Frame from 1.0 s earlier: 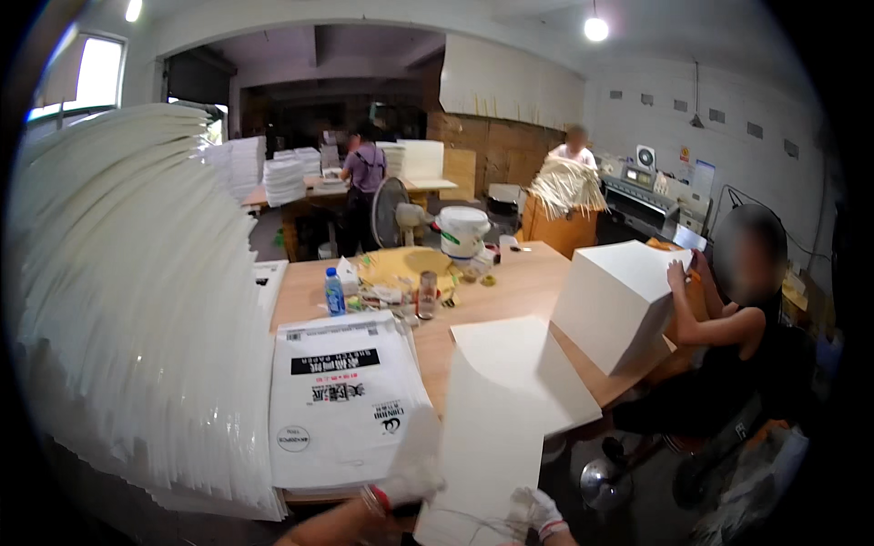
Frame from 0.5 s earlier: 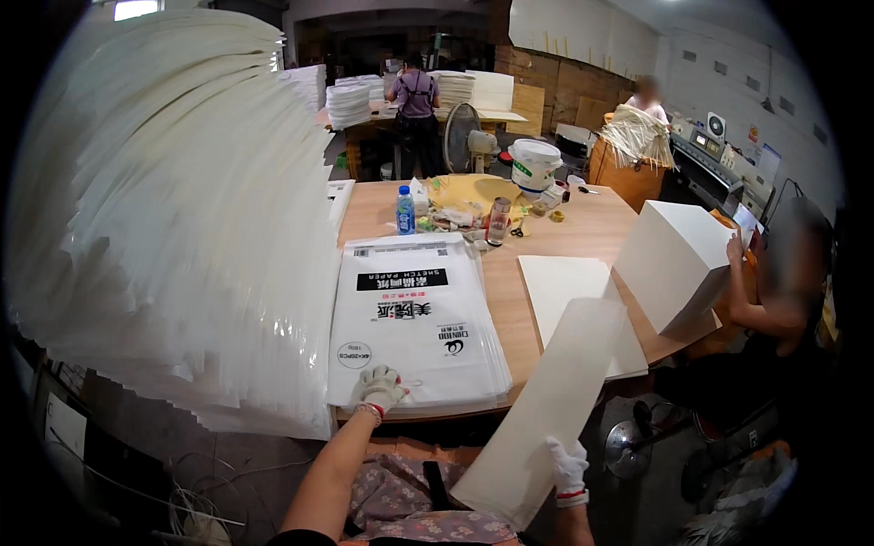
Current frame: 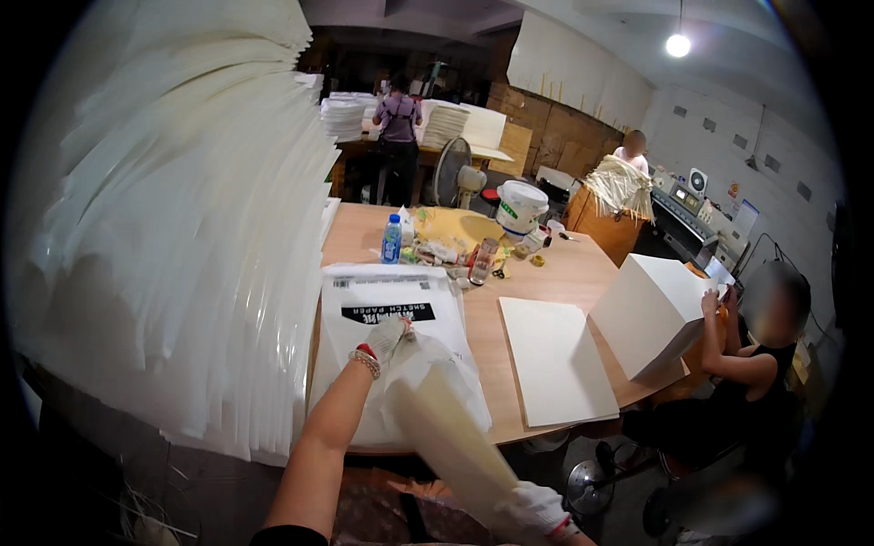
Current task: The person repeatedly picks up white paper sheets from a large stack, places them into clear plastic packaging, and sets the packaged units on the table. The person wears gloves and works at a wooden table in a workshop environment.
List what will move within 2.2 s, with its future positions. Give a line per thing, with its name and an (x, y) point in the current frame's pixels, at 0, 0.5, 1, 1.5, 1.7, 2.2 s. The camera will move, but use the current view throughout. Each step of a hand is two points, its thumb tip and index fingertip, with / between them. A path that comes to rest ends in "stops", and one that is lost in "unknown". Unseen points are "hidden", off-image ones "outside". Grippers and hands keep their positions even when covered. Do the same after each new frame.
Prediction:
bundle of white paper sheets: (453, 440) (443, 385) (423, 456) (421, 442) (456, 433) outside
clear printed sketch paper bag: (396, 352) (442, 373) (419, 455) (414, 435) (444, 421) outside
left hand: (412, 331)/(414, 335) (453, 460)/(456, 447) (334, 504)/(331, 498) (364, 486)/(367, 485) (478, 479)/(480, 479) unknown
right hand: (503, 506)/(511, 500) (512, 441)/(524, 432) (490, 535)/(498, 511) (504, 499)/(500, 490) (471, 477)/(463, 470) (441, 20)/(422, 4)

